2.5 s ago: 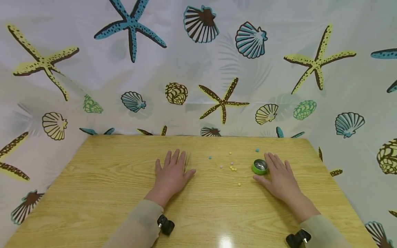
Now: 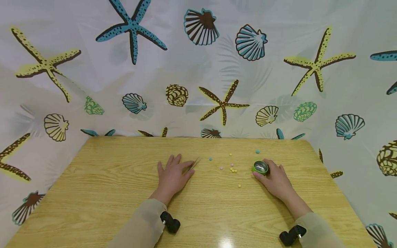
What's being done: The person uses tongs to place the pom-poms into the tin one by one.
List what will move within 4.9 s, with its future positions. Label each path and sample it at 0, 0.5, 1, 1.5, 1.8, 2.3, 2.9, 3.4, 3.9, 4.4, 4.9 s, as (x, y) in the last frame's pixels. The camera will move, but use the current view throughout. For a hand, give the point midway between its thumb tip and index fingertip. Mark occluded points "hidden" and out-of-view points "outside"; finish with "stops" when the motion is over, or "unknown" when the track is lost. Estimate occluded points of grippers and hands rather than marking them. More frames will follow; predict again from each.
thin metal tongs: (192, 166) (194, 166) (194, 164) (195, 163) (196, 162) (192, 163) (194, 161) (201, 158) (220, 150) (236, 147) (245, 147)
small green tin: (261, 167) (260, 168) (261, 168) (261, 168) (261, 169) (259, 170) (260, 170) (263, 170) (268, 169) stops
left hand: (184, 162) (185, 164) (184, 162) (184, 159) (184, 159) (184, 160) (187, 158) (194, 154) (211, 147) (225, 144) (233, 143)
right hand: (243, 161) (242, 162) (243, 162) (243, 162) (243, 163) (242, 164) (242, 165) (245, 164) (249, 164) stops

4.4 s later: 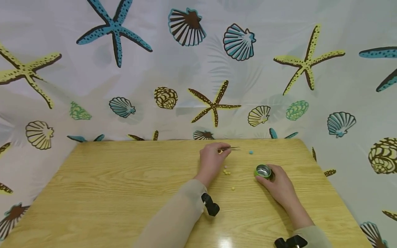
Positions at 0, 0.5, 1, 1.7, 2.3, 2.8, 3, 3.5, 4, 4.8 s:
thin metal tongs: (229, 149) (238, 148) (241, 148) (242, 148) (240, 150) (238, 149) (235, 148) (224, 148) (216, 154) (224, 163)
small green tin: (263, 172) (263, 172) (263, 172) (263, 172) (263, 172) (262, 173) (260, 173) (248, 171) (241, 169) (241, 171)
blue pom-pom: (251, 152) (251, 152) (251, 152) (251, 152) (248, 152) (245, 150) (243, 149) (233, 149) (226, 154) (234, 162)
left hand: (218, 146) (226, 145) (228, 144) (230, 145) (228, 147) (226, 146) (223, 145) (213, 146) (205, 151) (212, 159)
right hand: (244, 166) (244, 166) (244, 167) (245, 167) (244, 167) (243, 167) (241, 167) (230, 165) (224, 165) (224, 166)

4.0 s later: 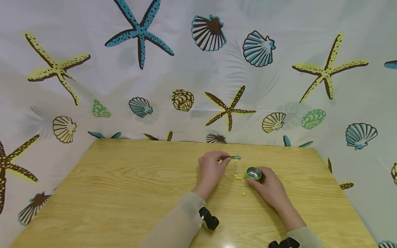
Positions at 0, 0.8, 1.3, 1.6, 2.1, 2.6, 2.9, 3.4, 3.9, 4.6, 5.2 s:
thin metal tongs: (228, 158) (236, 167) (239, 169) (236, 168) (220, 162) (208, 162) stops
blue pom-pom: (239, 158) (247, 167) (251, 171) hidden hidden hidden hidden hidden hidden hidden hidden
left hand: (217, 154) (224, 162) (226, 164) (224, 163) (210, 159) (198, 158) stops

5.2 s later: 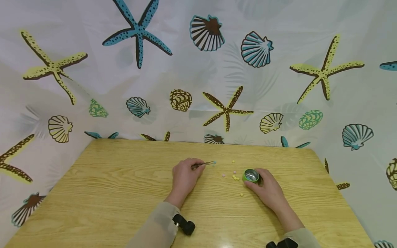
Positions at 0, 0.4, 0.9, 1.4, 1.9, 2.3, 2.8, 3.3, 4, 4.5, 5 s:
thin metal tongs: (203, 164) (209, 162) (221, 165) (235, 170) (238, 173) (238, 173) (230, 165) (224, 156) (223, 160) stops
blue pom-pom: (214, 163) (221, 160) (234, 163) (247, 169) (249, 173) (249, 175) hidden hidden hidden hidden hidden
left hand: (195, 160) (200, 159) (211, 161) (223, 165) (226, 169) (225, 169) (220, 161) (213, 153) (212, 156) stops

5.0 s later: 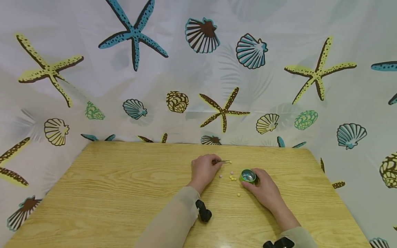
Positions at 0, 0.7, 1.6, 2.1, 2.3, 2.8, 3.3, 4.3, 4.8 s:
thin metal tongs: (221, 162) (221, 160) (227, 168) (234, 172) (234, 173) (235, 176) (235, 175) (209, 170) (210, 174)
yellow pom-pom: (230, 162) (231, 159) (238, 166) (245, 171) (245, 173) (247, 176) (247, 180) hidden hidden
left hand: (209, 158) (209, 156) (215, 163) (220, 167) (221, 168) (223, 170) (221, 169) (199, 165) (199, 168)

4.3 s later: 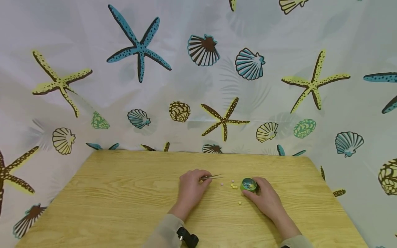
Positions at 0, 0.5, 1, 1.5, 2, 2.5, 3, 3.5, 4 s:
thin metal tongs: (211, 178) (211, 181) (211, 183) (211, 183) (210, 183) (212, 178) (216, 174) (227, 174) (232, 176)
pink pom-pom: (222, 184) (222, 184) (222, 184) (222, 183) (222, 183) (223, 177) (228, 173) (239, 173) (244, 175)
left hand: (201, 172) (201, 175) (201, 178) (200, 177) (200, 177) (201, 174) (206, 169) (215, 170) (220, 171)

